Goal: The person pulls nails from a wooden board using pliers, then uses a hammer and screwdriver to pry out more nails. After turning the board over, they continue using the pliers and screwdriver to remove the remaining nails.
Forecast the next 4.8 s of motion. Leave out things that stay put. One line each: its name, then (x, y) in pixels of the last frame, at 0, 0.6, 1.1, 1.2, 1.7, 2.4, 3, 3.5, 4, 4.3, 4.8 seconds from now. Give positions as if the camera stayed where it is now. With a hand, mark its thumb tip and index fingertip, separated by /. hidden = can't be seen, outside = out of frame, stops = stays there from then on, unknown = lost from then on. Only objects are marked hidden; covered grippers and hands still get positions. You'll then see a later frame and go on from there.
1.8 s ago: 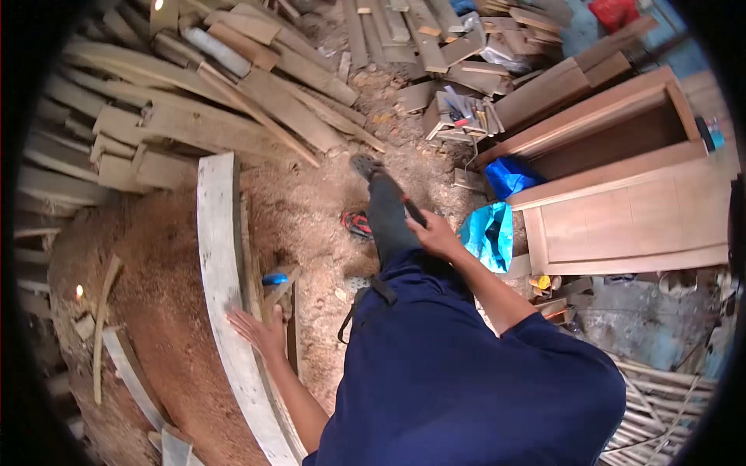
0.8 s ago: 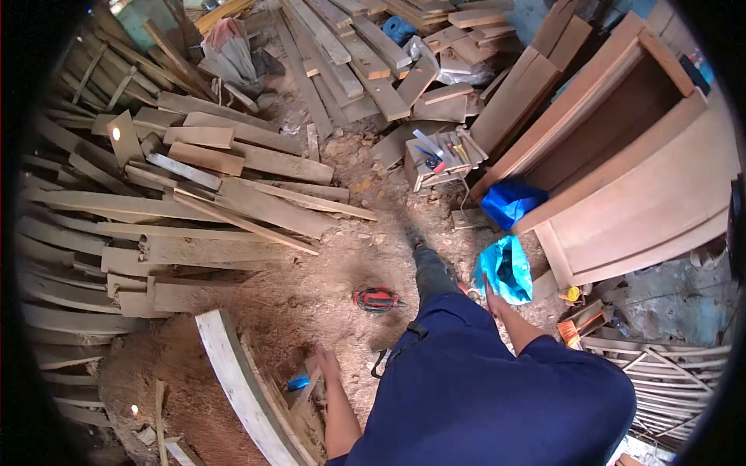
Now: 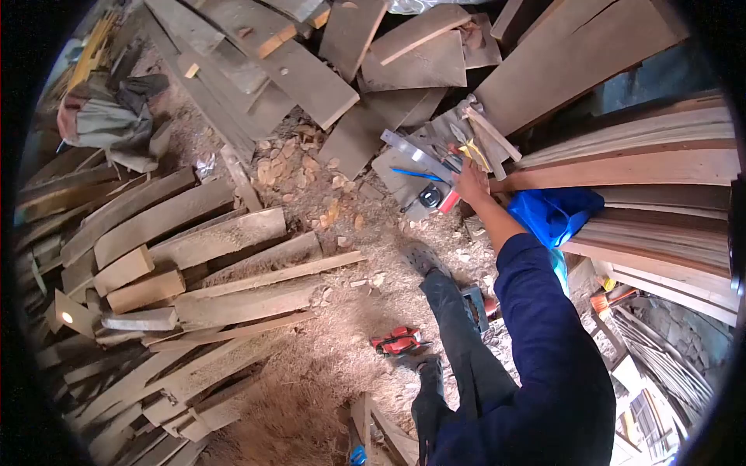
screwdriver with black and orange handle: (457, 163) (456, 151) (433, 213) (424, 219) (359, 379) outside outside outside stops
claw hammer with wooden handle: (490, 130) (490, 130) (490, 130) (490, 130) (484, 128) (334, 425) outside outside outside stops
left hand: (421, 416)/(418, 414) (399, 401)/(395, 395) (434, 227)/(432, 186) (437, 228)/(423, 199) (373, 374)/(362, 377) outside outside outside outside outside outside
right hand: (454, 175)/(467, 162) (455, 158)/(459, 150) (420, 221)/(418, 213) (436, 225)/(431, 222) (484, 151)/(490, 138) (344, 435)/(343, 418) outside outside outside stops

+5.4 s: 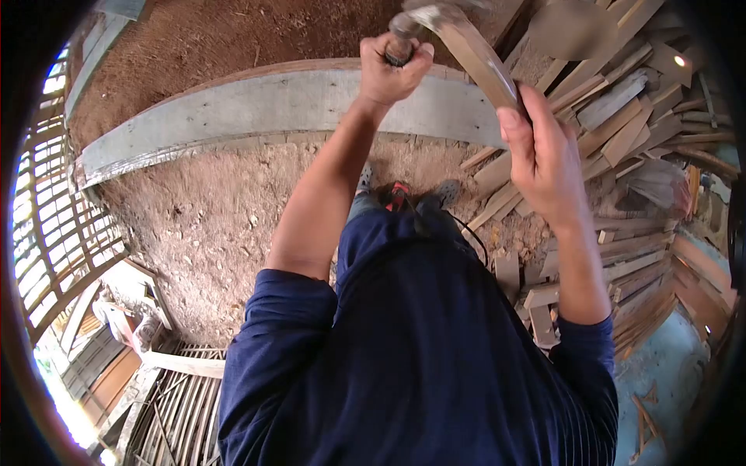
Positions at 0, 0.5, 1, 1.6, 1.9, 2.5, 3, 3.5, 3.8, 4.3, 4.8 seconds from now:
screwdriver with black and orange handle: (396, 55) (396, 51) (400, 45) (395, 43) (400, 35) (365, 46) (399, 67) (452, 81) (446, 66) (434, 59) (434, 62)
claw hammer with wooden handle: (476, 58) (559, 22) (476, 44) (557, 47) (486, 75) (486, 75) (484, 76) (569, 107) (561, 115) (511, 88) (674, 126)
left hand: (429, 48)/(419, 57) (423, 43)/(413, 56) (429, 45)/(416, 58) (434, 40)/(424, 55) (426, 21)/(421, 28) (373, 12)/(362, 26) (426, 47)/(419, 68) (496, 70)/(474, 68) (475, 60)/(459, 57) (460, 55)/(446, 56) (459, 58)/(446, 63)
right hand: (501, 114)/(510, 89) (542, 78)/(552, 57) (512, 76)/(524, 58) (549, 77)/(537, 80) (485, 100)/(493, 88) (486, 101)/(493, 88) (484, 101)/(490, 94) (566, 127)/(553, 122) (558, 134)/(546, 130) (552, 135)/(554, 127) (565, 128)/(557, 131)

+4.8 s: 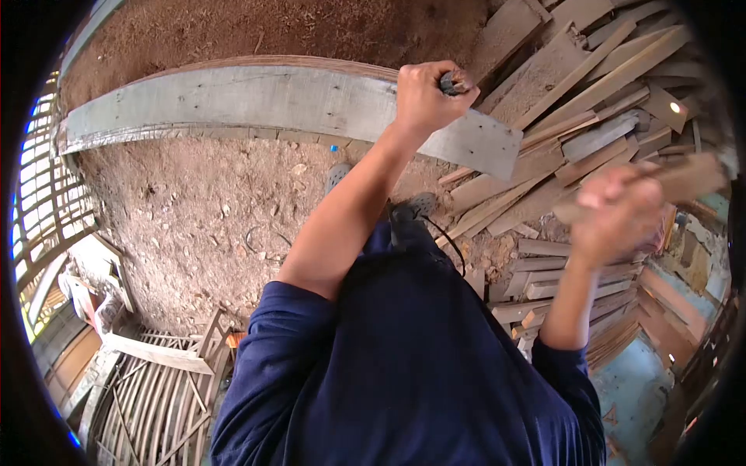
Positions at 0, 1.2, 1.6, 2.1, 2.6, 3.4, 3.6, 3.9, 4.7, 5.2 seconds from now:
screwdriver with black and orange handle: (445, 84) (457, 121) (459, 113) (462, 114) (412, 111) (349, 93) (356, 89) (366, 83) (396, 77) (396, 73)
claw hammer with wooden handle: (664, 184) (590, 194) (582, 191) (586, 192) (590, 223) (532, 179) (536, 172) (549, 179) (586, 115) (547, 78)
long grey-white wooden board: (291, 99) (291, 99) (291, 99) (291, 99) (293, 105) (300, 113) (304, 111) (308, 117) stops
left hand: (471, 84)/(456, 87) (487, 146)/(473, 128) (516, 134)/(500, 97) (510, 133)/(504, 81) (436, 102)/(424, 106) (353, 65)/(350, 78) (366, 63)/(359, 71) (384, 66)/(374, 69) (424, 78)/(422, 84) (421, 76)/(419, 82)
right hand: (563, 171)/(553, 171) (585, 199)/(572, 197) (577, 200)/(562, 198) (580, 202)/(565, 200) (579, 232)/(568, 227) (493, 182)/(514, 186) (498, 176)/(517, 182) (511, 183)/(530, 186) (562, 148)/(574, 120) (549, 117)/(545, 102)

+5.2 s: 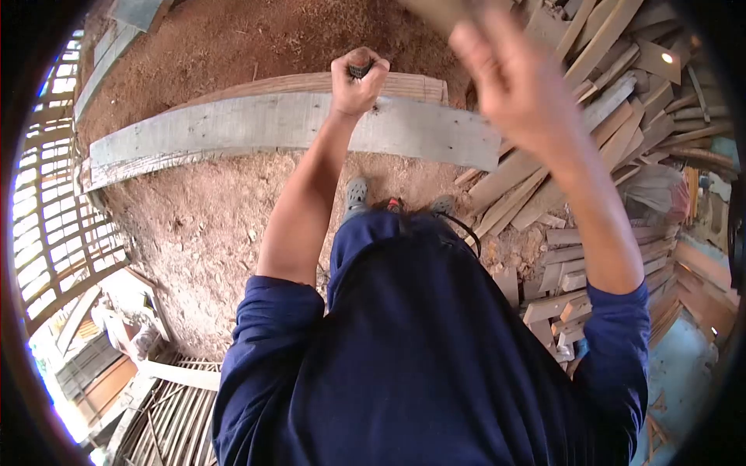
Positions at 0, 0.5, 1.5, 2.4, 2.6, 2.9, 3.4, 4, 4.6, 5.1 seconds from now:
screwdriver with black and orange handle: (360, 69) (362, 61) (382, 67) (347, 79) (322, 85) (338, 85) (349, 81) (383, 83) (393, 87) (388, 86)
claw hammer with wooden handle: (449, 16) (410, 46) (451, 102) (445, 105) (445, 104) (444, 104) (456, 98) (475, 90) (462, 83) (637, 64)
left hand: (382, 66)/(382, 72) (383, 58)/(384, 67) (403, 52)/(398, 62) (362, 62)/(358, 71) (338, 60)/(337, 68) (344, 61)/(341, 62) (367, 70)/(365, 70) (410, 90)/(400, 93) (409, 98)/(404, 99) (406, 98)/(393, 98)
right hand: (461, 46)/(464, 40) (441, 63)/(455, 69) (448, 126)/(457, 111) stops

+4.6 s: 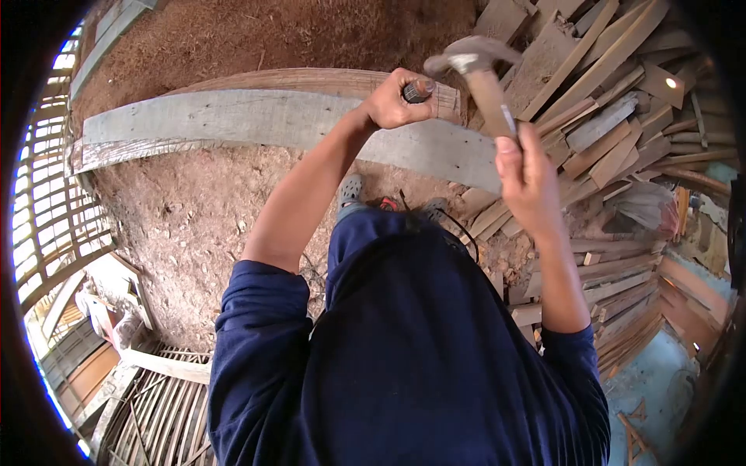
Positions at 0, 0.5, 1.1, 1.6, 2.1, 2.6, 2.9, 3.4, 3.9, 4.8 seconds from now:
screwdriver with black and orange handle: (414, 93) (410, 93) (409, 90) (414, 83) (407, 79) (403, 78) (409, 87) (296, 151) (458, 181) (595, 150)
claw hammer with wooden handle: (491, 103) (661, 117) (559, 112) (486, 132) (485, 129) (485, 129) (485, 129) (466, 153) (469, 160) (476, 164)
left hand: (428, 107)/(423, 107) (426, 107)/(413, 105) (424, 111)/(415, 109) (445, 88)/(429, 99) (440, 59)/(429, 65) (432, 57)/(424, 61) (457, 74)/(441, 80) (324, 123)/(319, 143) (470, 239)/(482, 226) (488, 182)/(516, 172)
right hand: (506, 139)/(512, 136) (547, 139)/(554, 142) (537, 142)/(529, 150) (480, 151)/(490, 135) (481, 151)/(492, 137) (479, 151)/(490, 136) (479, 151)/(490, 135) (481, 176)/(489, 156) (481, 197)/(477, 180) (601, 150)/(587, 142)

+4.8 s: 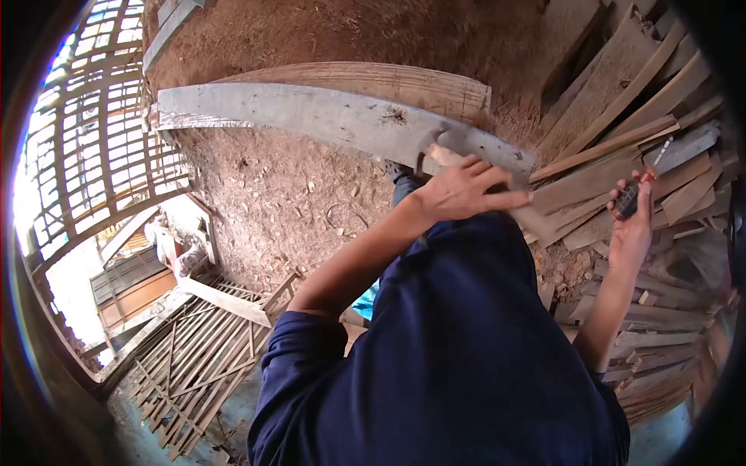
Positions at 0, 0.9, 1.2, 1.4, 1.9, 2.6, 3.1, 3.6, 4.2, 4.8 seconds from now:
screwdriver with black and orange handle: (641, 184) (417, 129) (409, 121) (406, 116) (431, 127) (425, 132) (414, 123) (424, 136) (412, 114) (430, 130)
claw hammer with wooden handle: (478, 177) (292, 93) (293, 93) (293, 92) (297, 90) stops
left hand: (492, 198)/(523, 194) (313, 82)/(307, 65) (314, 81)/(308, 65) (315, 79)/(309, 64) (323, 77)/(316, 63) stops
right hand: (646, 187)/(634, 171) (426, 145)/(423, 120) (424, 138)/(412, 116) (415, 128)/(403, 111) (437, 136)/(426, 118) (433, 144)/(423, 127) (418, 130)/(413, 118) (427, 141)/(424, 128) (416, 118)/(415, 112) (438, 137)/(430, 124)

